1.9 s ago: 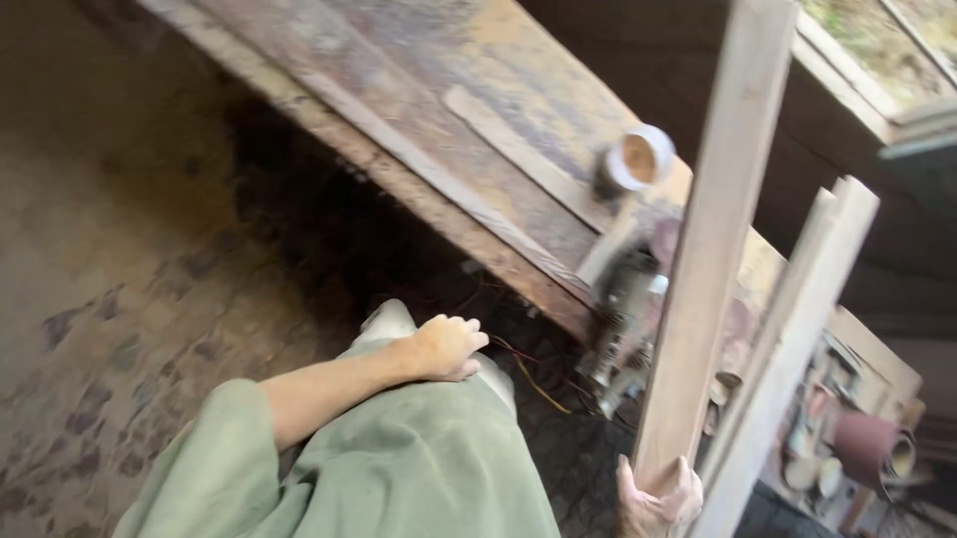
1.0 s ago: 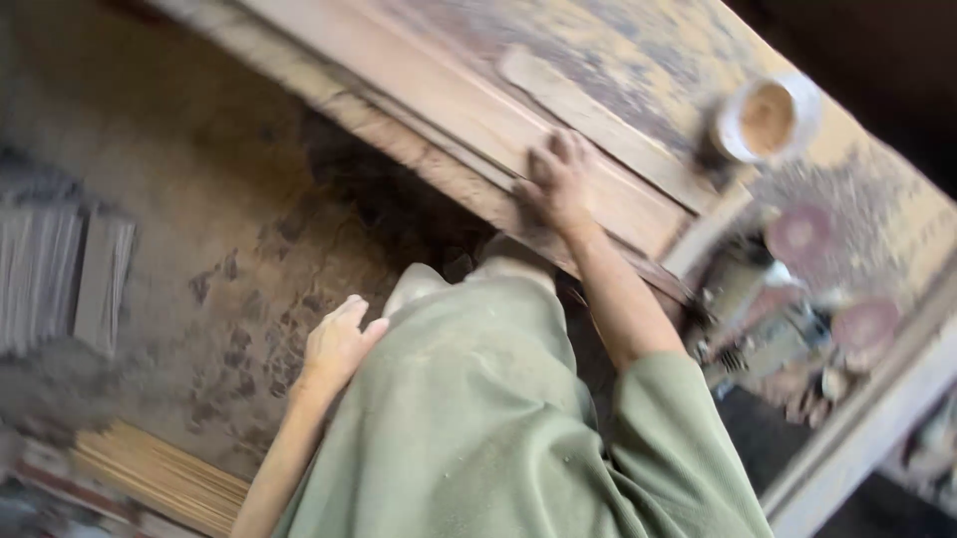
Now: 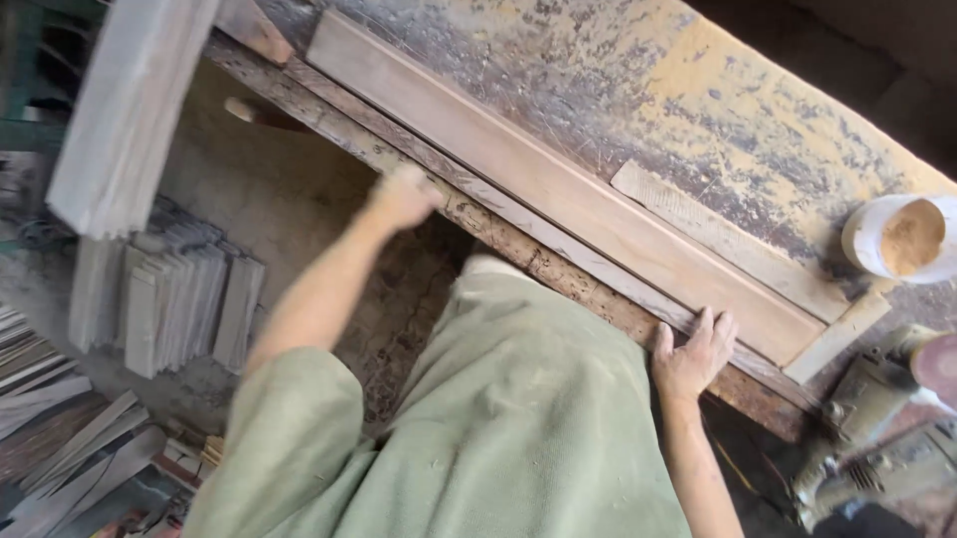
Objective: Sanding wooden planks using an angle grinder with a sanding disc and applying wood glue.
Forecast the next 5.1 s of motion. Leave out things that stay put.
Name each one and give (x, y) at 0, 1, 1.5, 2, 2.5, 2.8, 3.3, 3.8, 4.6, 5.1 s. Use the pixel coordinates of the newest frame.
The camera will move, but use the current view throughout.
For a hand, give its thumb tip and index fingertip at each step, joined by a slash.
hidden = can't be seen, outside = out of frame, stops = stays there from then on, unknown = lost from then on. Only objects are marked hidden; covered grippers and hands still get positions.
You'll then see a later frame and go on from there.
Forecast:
angle grinder with yellow-rimmed sanding disc: (864, 400) (864, 400) (885, 393) (725, 336) (642, 300) (717, 357) (716, 347) (685, 338) (687, 333) (632, 302)
left hand: (435, 193)/(423, 181) (383, 96)/(350, 89) (538, 340)/(525, 315) (615, 418)/(618, 397) (576, 380)/(558, 364) (640, 401)/(618, 384) (649, 390)/(631, 380) (613, 390)/(596, 380) (628, 388)/(605, 372) (577, 370)/(558, 376)
right hand: (660, 325)/(707, 305) (686, 368)/(724, 367) (844, 380)/(899, 389) (711, 378)/(716, 330) (632, 320)/(640, 298) (715, 363)/(715, 347) (689, 348)/(694, 336) (664, 346)/(673, 330) (651, 340)/(656, 331) (598, 320)/(612, 305)

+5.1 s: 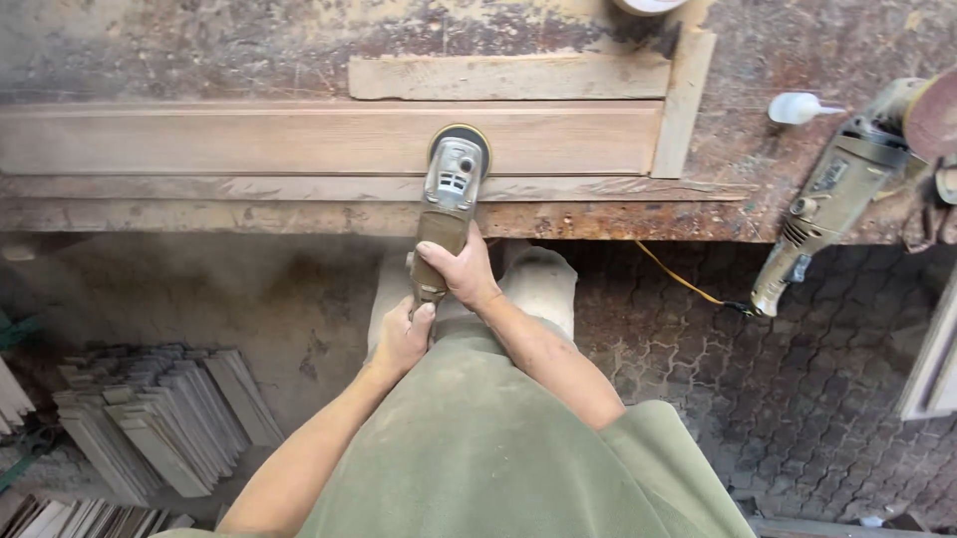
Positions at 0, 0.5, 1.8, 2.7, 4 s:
angle grinder with yellow-rimmed sanding disc: (447, 209) (597, 184) (553, 188) (12, 199) (59, 206)
left hand: (434, 306)/(432, 319) (544, 266)/(523, 258) (494, 266)/(489, 263) (74, 279)/(111, 294) (120, 288)/(156, 301)
right hand: (408, 250)/(432, 224) (585, 197)/(584, 183) (539, 200)/(543, 178) outside (52, 240)/(64, 214)

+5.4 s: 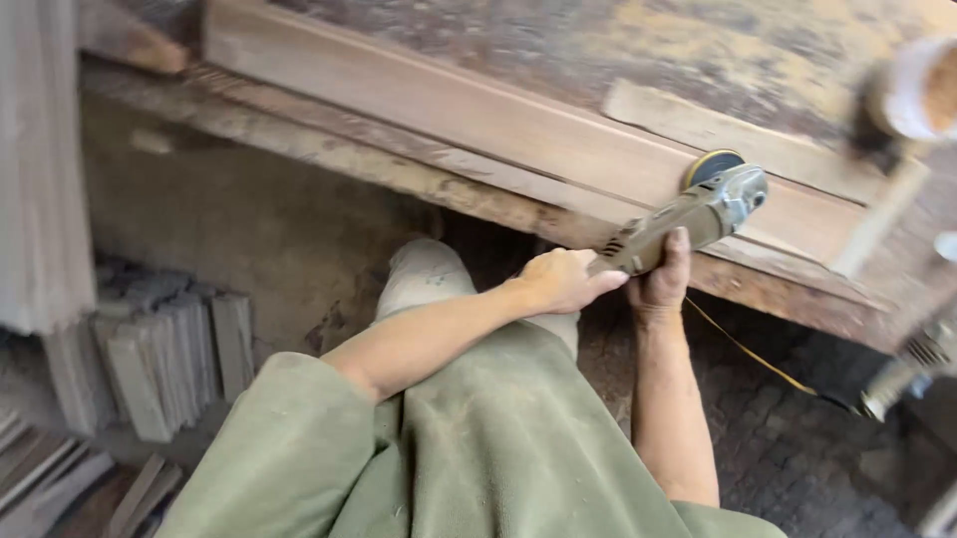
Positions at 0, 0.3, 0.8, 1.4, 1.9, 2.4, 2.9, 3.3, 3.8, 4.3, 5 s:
angle grinder with yellow-rimmed sanding disc: (685, 221) (410, 167) (177, 105) (522, 212) (241, 128) (270, 145) (696, 269) (726, 268) (251, 151) (312, 151) (808, 379)
left hand: (624, 278)/(593, 271) (397, 250)/(385, 269) (237, 213)/(258, 237) (479, 279)/(465, 291) (287, 231)/(299, 263) (287, 246)/(301, 279) (630, 318)/(594, 310) (661, 309)/(626, 299) (295, 245)/(307, 277) (325, 242)/(338, 284) (694, 416)/(690, 383)
right hand: (680, 232)/(660, 219) (413, 197)/(425, 179) (182, 152)/(210, 139) (522, 233)/(529, 220) (256, 176)/(266, 156) (252, 187)/(293, 175) (659, 272)/(654, 259) (724, 273)/(700, 257) (259, 189)/(272, 169) (293, 189)/(325, 169) (788, 369)/(772, 344)

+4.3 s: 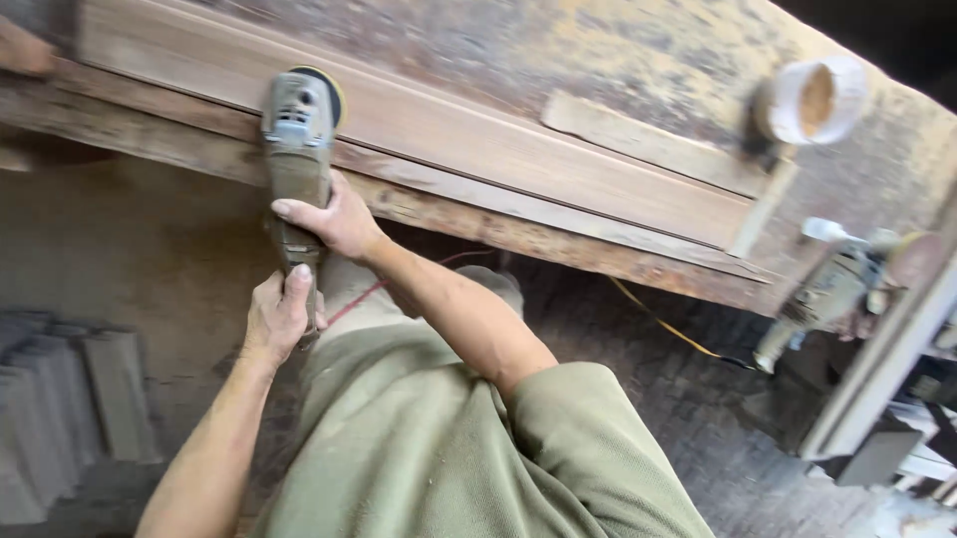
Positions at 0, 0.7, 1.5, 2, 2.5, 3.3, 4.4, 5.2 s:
long pinkish wooden plank: (434, 131) (434, 131) (434, 131) (434, 131) (434, 131) (449, 206) (157, 391) hidden
angle grinder with yellow-rimmed sanding disc: (299, 172) (731, 321) (673, 394) (773, 322) (796, 255) (782, 273) stops
left hand: (303, 264)/(318, 306) (660, 380)/(651, 352) (644, 485)/(640, 437) (465, 405)/(435, 388) (495, 381)/(462, 373) (425, 376)/(422, 376) (179, 406)/(185, 400) outside
right hand: (266, 211)/(291, 185) (727, 329)/(711, 310) (656, 481)/(677, 430) (752, 323)/(772, 320) (773, 249)/(827, 248) (481, 247)/(496, 208) (272, 327)/(275, 281) (464, 309)/(473, 312)

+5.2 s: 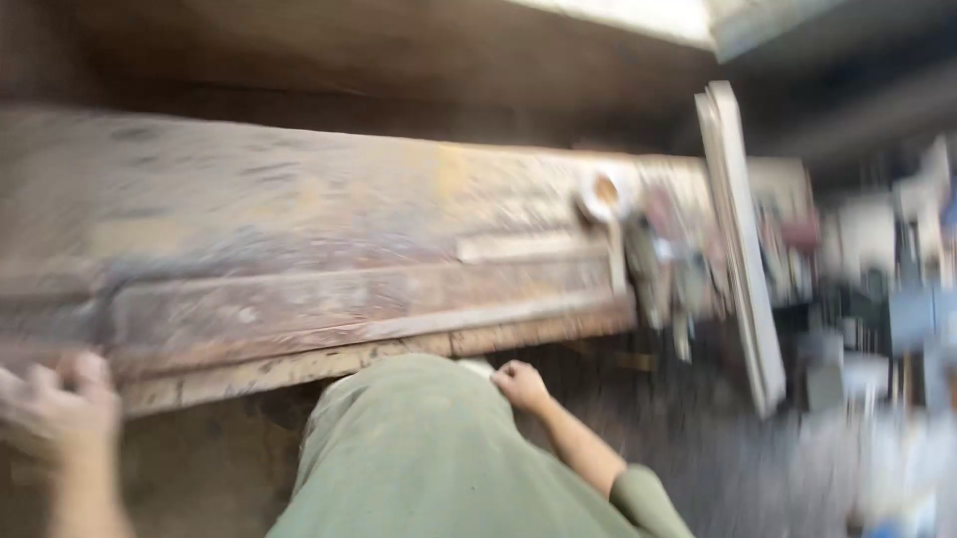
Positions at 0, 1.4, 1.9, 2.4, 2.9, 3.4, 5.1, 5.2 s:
long pale wooden plank with filler marks: (743, 247) (772, 264) (798, 249) (597, 245) (426, 332) (400, 326) (441, 308) (445, 298)
left hand: (82, 360)/(62, 387) (577, 363)/(558, 368) (604, 360)/(589, 368) (682, 285)/(663, 290) (417, 343)/(414, 340) (427, 338)/(424, 339) (373, 287)/(353, 289) (383, 281)/(361, 282)
right hand: (495, 380)/(502, 382) (815, 317)/(851, 312) (847, 328)/(893, 314) (721, 330)/(741, 280) (559, 330)/(555, 299) (591, 316)/(597, 302) (635, 352)/(643, 331) (675, 339)/(686, 320)

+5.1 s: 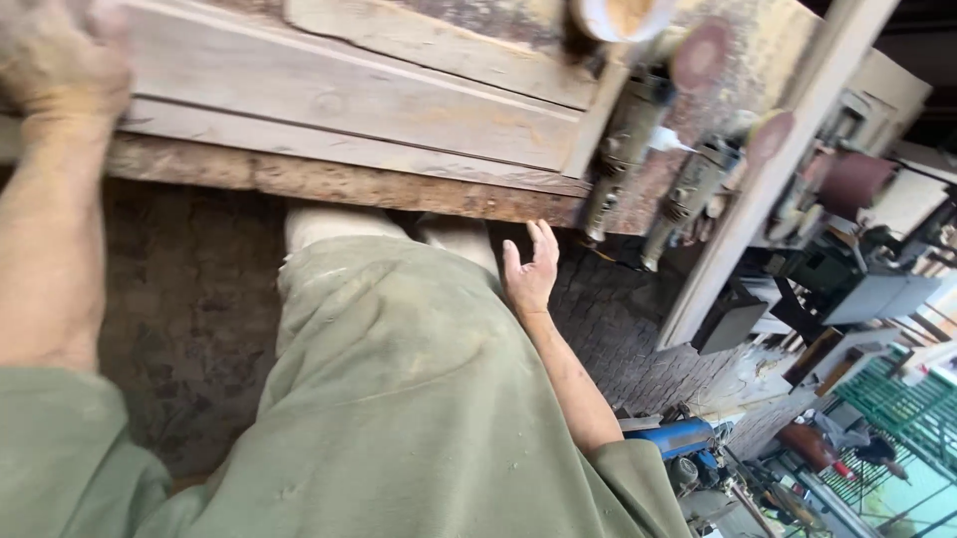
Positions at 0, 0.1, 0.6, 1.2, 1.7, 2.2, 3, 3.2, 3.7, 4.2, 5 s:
long pale wooden plank with filler marks: (284, 82) (293, 68) outside outside outside outside outside outside outside (224, 65) outside
angle grinder with yellow-rimmed sanding disc: (628, 138) (628, 138) (628, 138) (643, 114) (544, 274) (386, 376) (621, 266) (671, 218) (684, 199) (616, 279) (616, 279)
left hand: (93, 3)/outside outside (561, 191)/(538, 130) (376, 271)/(355, 257) (326, 345)/(314, 329) (390, 382)/(379, 360) (440, 285)/(434, 249) (331, 264)/(309, 233) (260, 258)/(234, 251) (193, 242)/(187, 238) outside
right hand: (512, 245)/(535, 224) (569, 247)/(596, 230) (702, 200)/(739, 180) (609, 104)/(676, 84) (551, 239)/(553, 227) (377, 357)/(384, 310) (550, 244)/(599, 215) (610, 208)/(658, 196) (625, 199)/(687, 168) (375, 183)/(375, 135) outside/(56, 87)

